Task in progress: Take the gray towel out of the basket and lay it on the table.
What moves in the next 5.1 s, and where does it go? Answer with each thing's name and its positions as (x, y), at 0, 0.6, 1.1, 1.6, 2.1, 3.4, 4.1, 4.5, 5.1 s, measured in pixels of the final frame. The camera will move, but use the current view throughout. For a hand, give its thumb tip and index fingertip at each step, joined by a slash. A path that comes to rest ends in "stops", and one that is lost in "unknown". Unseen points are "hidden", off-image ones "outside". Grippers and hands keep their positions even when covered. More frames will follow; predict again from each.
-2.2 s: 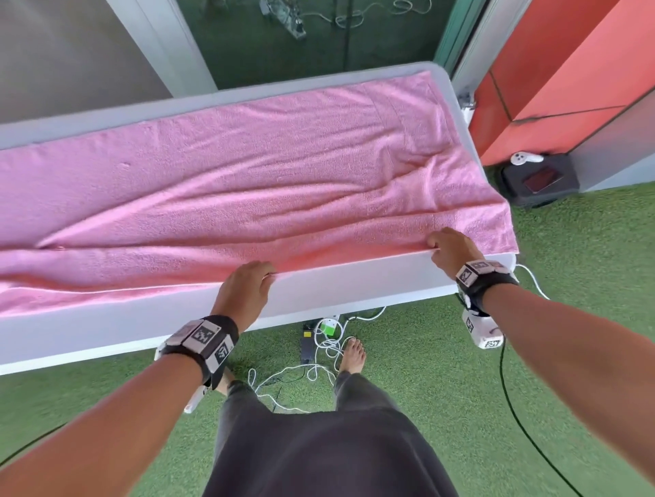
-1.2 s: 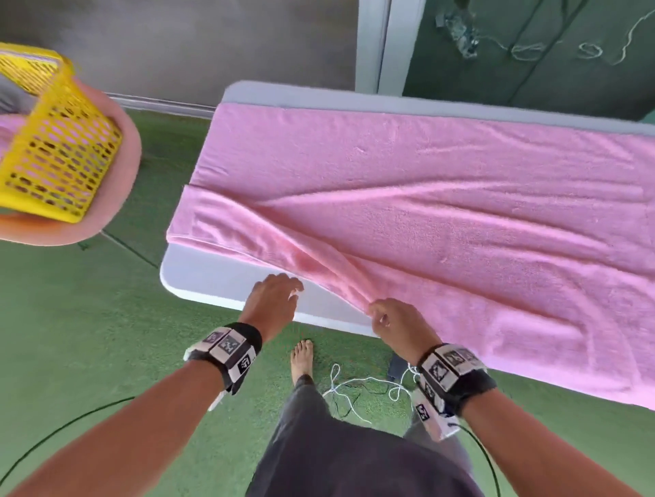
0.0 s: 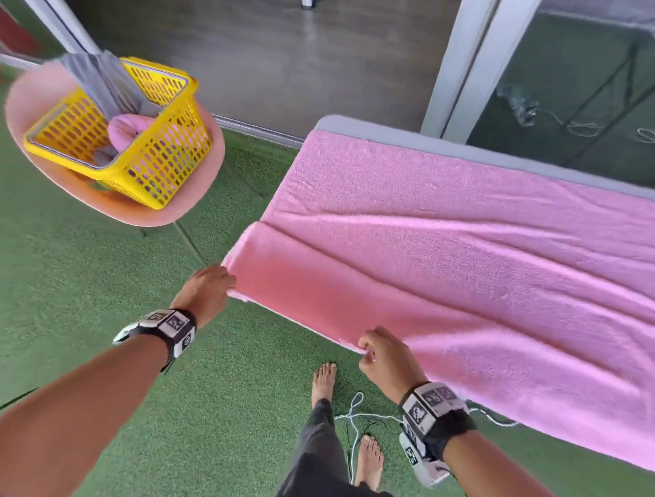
large pink towel: (507, 277) (471, 261) (471, 261) (471, 261) (471, 261) (457, 260) (454, 229) (447, 235) (447, 235)

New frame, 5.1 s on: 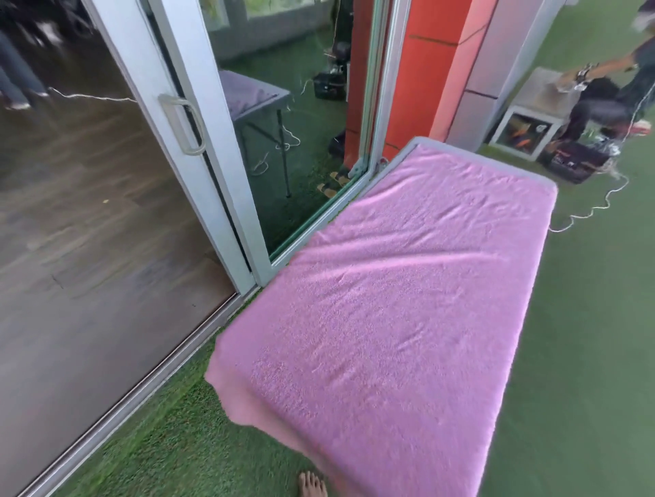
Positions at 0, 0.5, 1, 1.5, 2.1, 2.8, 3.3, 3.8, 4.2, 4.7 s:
large pink towel: (409, 287) (409, 287) (409, 287) (409, 287) (409, 287) (409, 287) (409, 287) (409, 287) (409, 287) (431, 238)

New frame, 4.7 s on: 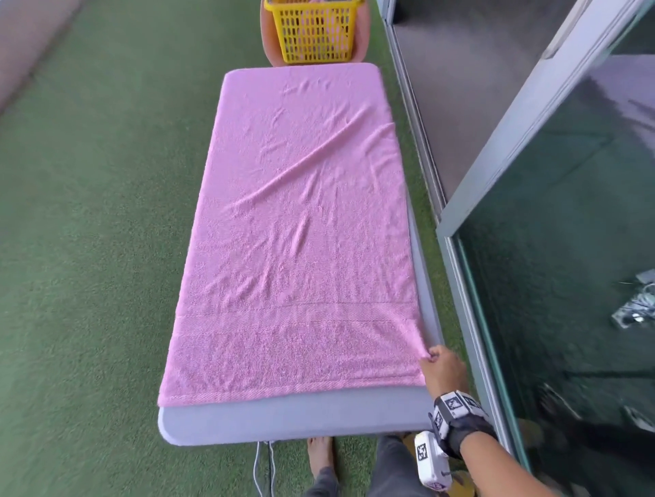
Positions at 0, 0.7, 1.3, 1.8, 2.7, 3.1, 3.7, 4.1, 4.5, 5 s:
large pink towel: (297, 220) (306, 216) (304, 225) (300, 227) (303, 238) (304, 238) (306, 229) (304, 224) stops

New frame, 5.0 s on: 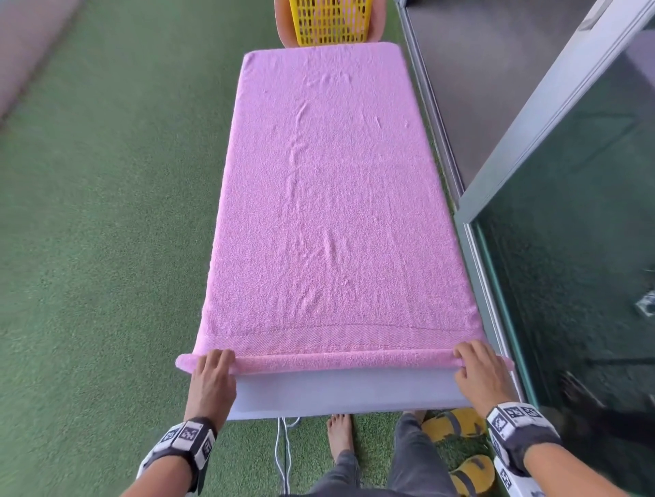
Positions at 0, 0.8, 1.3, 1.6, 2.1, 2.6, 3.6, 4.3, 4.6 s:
large pink towel: (333, 200) (332, 194) (332, 194) (332, 201) (332, 201) (334, 193) (335, 215) (334, 231) (334, 220)
left hand: (219, 389)/(233, 367) (230, 364)/(231, 359) (223, 359)/(229, 366) (217, 361)/(226, 351) (231, 348)/(237, 347) (232, 361)/(242, 341) (232, 403)/(244, 374) (232, 381)/(239, 392) (252, 399)/(246, 365)
right hand: (466, 381)/(457, 366) (453, 363)/(450, 361) (455, 361)/(447, 357) (458, 373)/(453, 363) (447, 343)/(445, 345) (450, 364)/(437, 340) (456, 397)/(443, 374) (466, 390)/(454, 380) (456, 407)/(453, 373)

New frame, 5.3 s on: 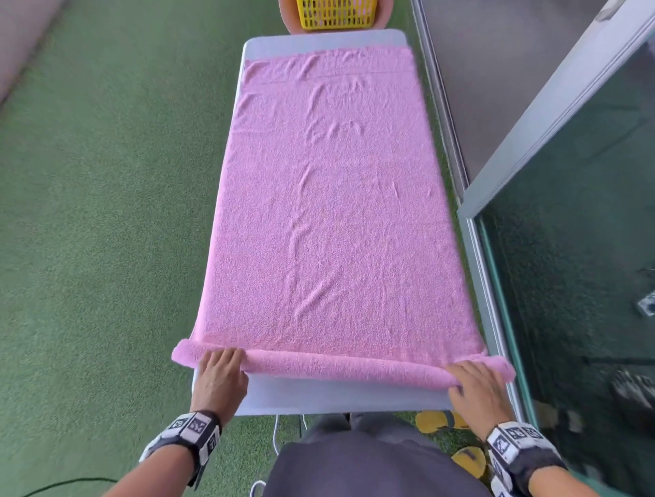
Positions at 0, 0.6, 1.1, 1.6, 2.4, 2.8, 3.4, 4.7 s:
large pink towel: (333, 210) (329, 218) (332, 213) (330, 219) (333, 234) (332, 240) (331, 237) (333, 256)
left hand: (239, 381)/(244, 366) (232, 391)/(236, 369) (237, 363)/(237, 337) (243, 352)/(241, 326) (241, 348)/(244, 339) (245, 353)/(250, 349) (214, 370)/(229, 356) (243, 401)/(243, 377)
right hand: (458, 390)/(445, 377) (445, 405)/(441, 365) (448, 368)/(444, 344) (437, 364)/(431, 338) (443, 353)/(433, 335) (442, 364)/(430, 340) (432, 368)/(416, 334) (456, 382)/(448, 357)

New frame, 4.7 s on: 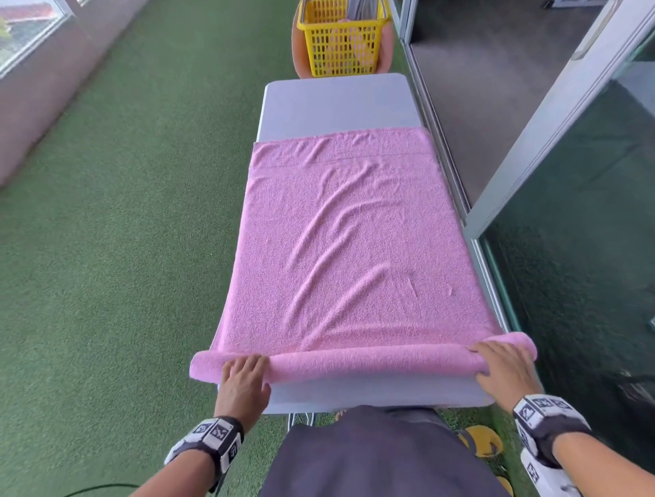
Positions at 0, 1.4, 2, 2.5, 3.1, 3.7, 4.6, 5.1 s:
large pink towel: (353, 256) (350, 251) (350, 258) (353, 290) (354, 294) (356, 297) (357, 301) (360, 307)
left hand: (267, 398)/(268, 374) (274, 370)/(265, 333) (274, 357)/(270, 327) (272, 398)/(271, 381) (276, 384)/(270, 372) (282, 361)/(276, 349) (274, 387)/(274, 361) (282, 374)/(276, 339)
right hand: (478, 376)/(467, 352) (444, 343)/(443, 315) (442, 349)/(437, 314) (453, 397)/(445, 372) (450, 388)/(440, 361) (450, 373)/(439, 347) (464, 364)/(454, 329) (448, 373)/(454, 325)

